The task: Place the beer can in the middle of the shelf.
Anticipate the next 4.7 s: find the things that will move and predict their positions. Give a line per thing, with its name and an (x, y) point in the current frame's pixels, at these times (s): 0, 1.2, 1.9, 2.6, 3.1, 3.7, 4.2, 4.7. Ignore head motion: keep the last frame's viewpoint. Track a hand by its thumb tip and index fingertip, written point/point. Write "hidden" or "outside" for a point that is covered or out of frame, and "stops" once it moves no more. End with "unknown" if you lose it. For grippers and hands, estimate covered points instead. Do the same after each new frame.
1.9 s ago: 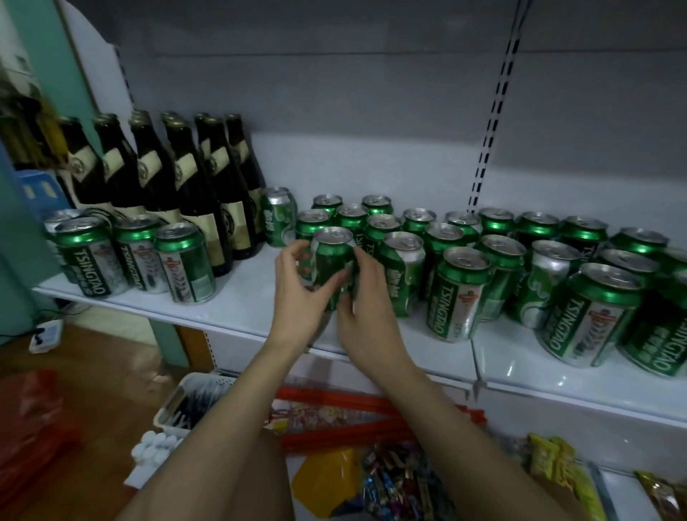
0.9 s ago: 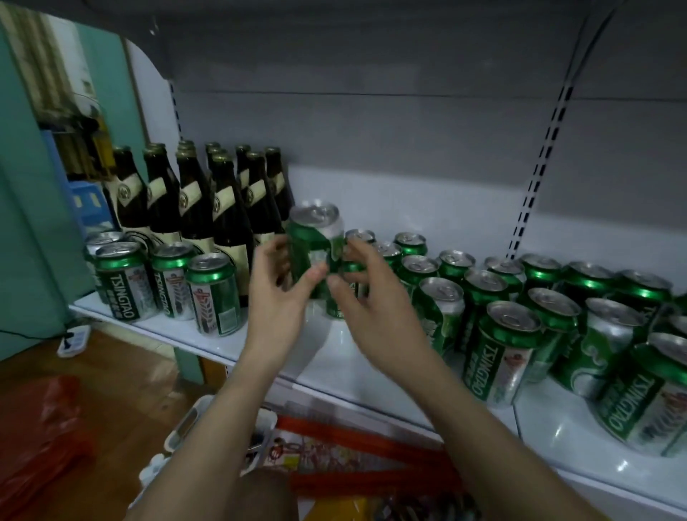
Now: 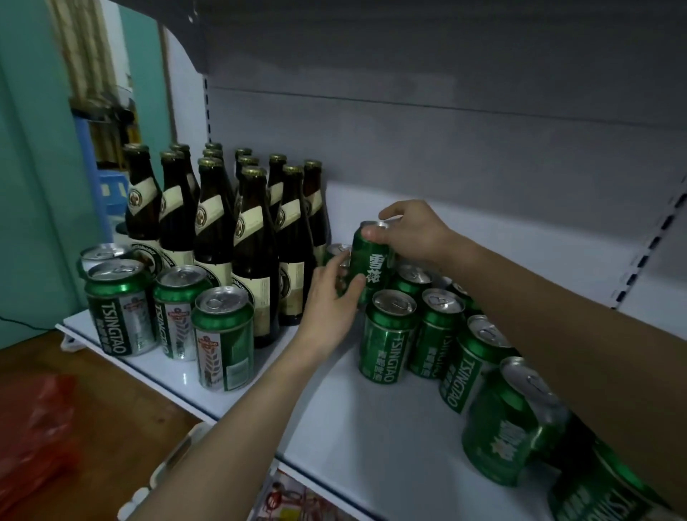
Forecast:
green Snow beer can: (371, 261) (373, 284) stops
green Snow beer can: (101, 260) (101, 260) (101, 260) (101, 260) (83, 265) (68, 128) (299, 195) (341, 249)
left hand: (358, 272)/(349, 249) (350, 284)/(358, 275) (213, 215)/(237, 210) (91, 274)/(83, 246) (83, 267)/(79, 232) (41, 93)/(47, 51) (301, 167)/(287, 123) (356, 265)/(325, 221)
right hand: (359, 232)/(379, 217) (394, 235)/(384, 239) (269, 212)/(255, 223) (74, 254)/(107, 251) (77, 240)/(106, 245) (35, 22)/(102, 61) (279, 113)/(321, 147) (330, 213)/(363, 230)

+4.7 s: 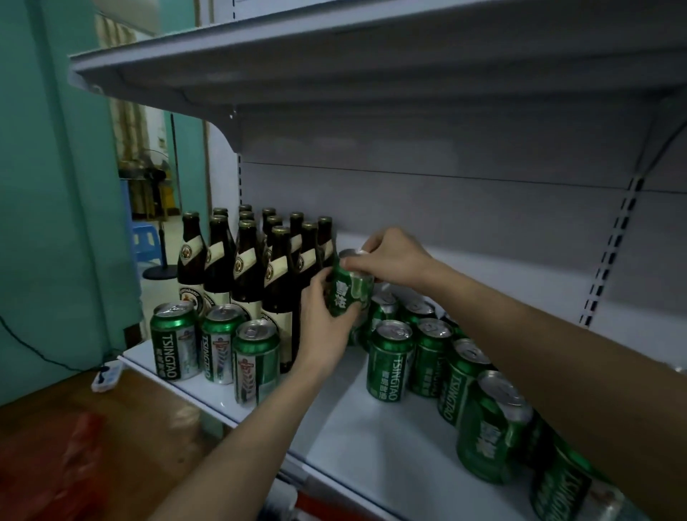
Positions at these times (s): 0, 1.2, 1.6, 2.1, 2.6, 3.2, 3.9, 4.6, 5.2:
green Snow beer can: (349, 288) (341, 321) (340, 330) stops
green Tsingtao beer can: (390, 360) (390, 360) (390, 361) (399, 404) (449, 439) (466, 456) stops
green Tsingtao beer can: (430, 357) (430, 357) (430, 357) (430, 357) (430, 357) (430, 346) (381, 383) (393, 406) outside
left hand: (361, 301)/(335, 266) (348, 331)/(341, 318) (401, 365)/(375, 328) (408, 407)/(387, 358) (448, 437)/(433, 391) (438, 367)/(419, 327) (381, 398)/(382, 348) (408, 436)/(403, 362) outside
right hand: (339, 260)/(366, 272) (350, 296)/(354, 291) (387, 348)/(377, 321) (391, 385)/(383, 353) (443, 416)/(434, 383) (427, 325)/(447, 325) (378, 357)/(392, 351) (384, 379)/(381, 360) outside

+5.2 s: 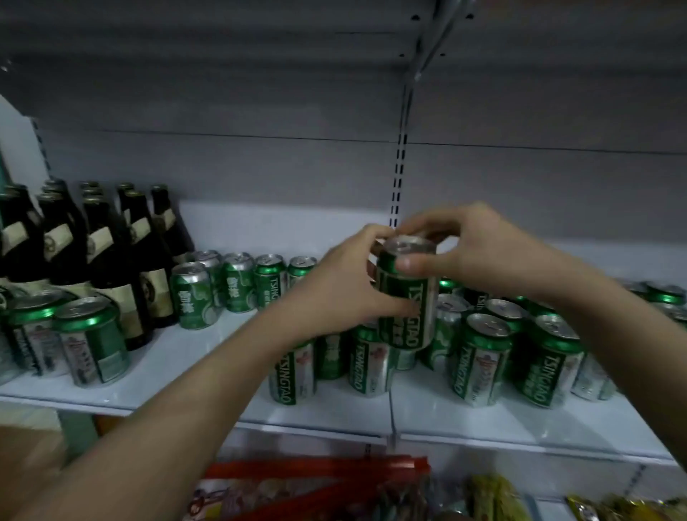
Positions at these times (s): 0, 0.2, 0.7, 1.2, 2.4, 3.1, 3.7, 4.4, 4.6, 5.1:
green Tsingtao beer can: (407, 292) (436, 347) (425, 368) stops
green Tsingtao beer can: hidden hidden (417, 307) (408, 309) (357, 230) (244, 354) (266, 355) stops
green Snow beer can: (333, 354) (333, 354) (333, 354) (333, 354) (333, 354) (333, 354) (333, 354) (332, 314) (330, 296) (299, 229)
left hand: (421, 307)/(407, 240) (448, 362)/(432, 301) (419, 292)/(409, 269) (403, 309)/(396, 303) (367, 211)/(364, 181) (252, 358)/(249, 309) (301, 280)/(314, 288) (260, 268)/(289, 285) (242, 305)/(268, 316) (235, 308)/(268, 323)
right hand: (396, 265)/(392, 244) (428, 329)/(424, 308) (433, 295)/(430, 295) (412, 319)/(417, 307) (360, 183)/(356, 188) (242, 331)/(249, 322) (327, 303)/(333, 284) (325, 335)/(323, 298) (319, 313)/(328, 276) (289, 190)/(298, 205)

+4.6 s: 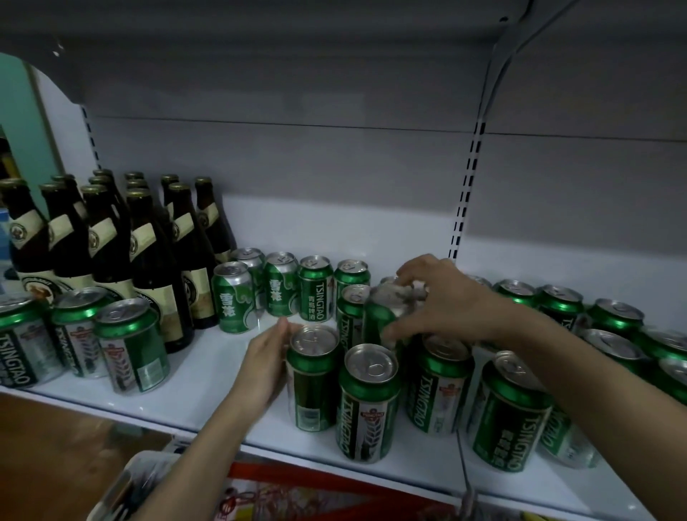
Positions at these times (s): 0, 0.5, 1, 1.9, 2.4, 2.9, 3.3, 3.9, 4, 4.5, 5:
green Tsingtao beer can: (369, 403) (369, 403) (369, 403) (369, 403) (369, 403) (369, 403) (369, 403) (369, 403) (369, 403) (397, 396) (417, 382)
green Tsingtao beer can: (313, 377) (313, 377) (313, 377) (313, 377) (313, 377) (313, 377) (313, 377) (313, 377) (313, 377) (345, 350) (368, 349)
green Snow beer can: (391, 314) (356, 234) (290, 271) (269, 301) stops
green Tsingtao beer can: (316, 287) (316, 287) (316, 287) (316, 287) (314, 285) (312, 291) (310, 224) (679, 431) outside (660, 445) (655, 437)
left hand: (287, 315)/(315, 329) (279, 318)/(314, 336) (264, 311)/(255, 297) (262, 319)/(255, 299) (316, 307)/(308, 275) (287, 353)/(299, 338) (289, 363)/(293, 363) (273, 330)/(273, 312) (307, 370)/(272, 310) (428, 420)/(377, 323) (411, 408)/(359, 314)
right hand: (381, 336)/(388, 289) (351, 188)/(357, 205) (259, 236)/(296, 236) (284, 284)/(286, 271) (301, 265)/(315, 251) (305, 302)/(309, 262) (303, 229)/(307, 194) (668, 408)/outside outside (611, 429)/(668, 392) (596, 437)/(671, 384)

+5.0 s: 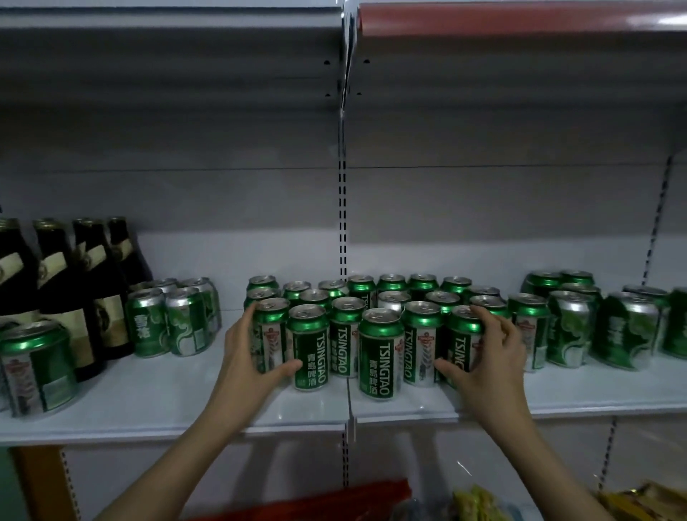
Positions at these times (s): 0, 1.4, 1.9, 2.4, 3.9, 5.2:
green Snow beer can: (393, 302) (393, 290) (378, 241) (306, 223) (217, 301) (223, 281)
green Snow beer can: (334, 290) (334, 290) (334, 290) (334, 290) (334, 290) (309, 290)
left hand: (300, 360)/(256, 298) (390, 289)/(386, 272) (388, 243)/(370, 210) (327, 231)/(285, 195) (235, 322)/(233, 304) (269, 312)/(278, 295)
right hand: (436, 359)/(470, 310) (394, 282)/(394, 262) (386, 202)/(388, 202) (296, 189)/(318, 194) (238, 262)/(237, 258) (305, 295)/(292, 275)

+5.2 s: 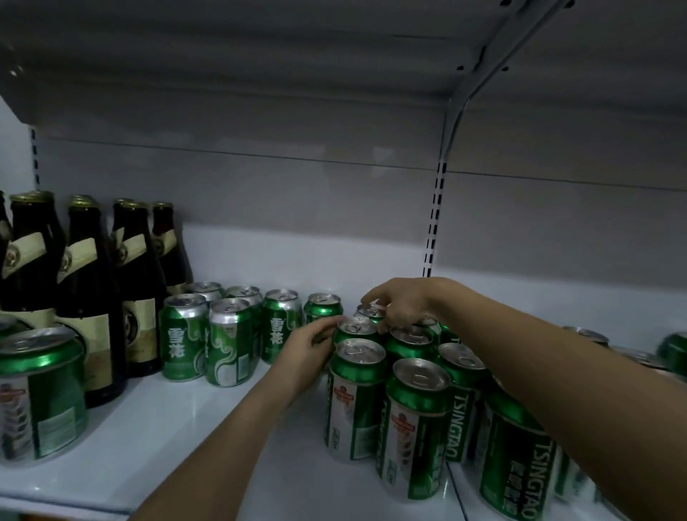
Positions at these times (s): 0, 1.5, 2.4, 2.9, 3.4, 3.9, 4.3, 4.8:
green Snow beer can: (372, 316) (297, 288) (289, 329) (280, 338) (280, 338) (280, 338) hidden hidden
green Tsingtao beer can: (323, 308) (323, 308) (323, 308) (323, 308) (321, 314) (333, 300) (320, 283) (303, 284)
left hand: (332, 343)/(345, 322) (311, 306)/(282, 280) (295, 348)/(279, 300) (319, 315)/(324, 288) (336, 316)/(330, 299) (331, 313)/(326, 286) (330, 311)/(298, 274) (323, 308)/(272, 263)
right hand: (381, 327)/(361, 297) (314, 252)/(295, 240) (283, 314)/(282, 307) (327, 278)/(323, 273) (310, 303)/(333, 307) (322, 280)/(333, 270) (321, 232)/(331, 243) (288, 242)/(298, 219)

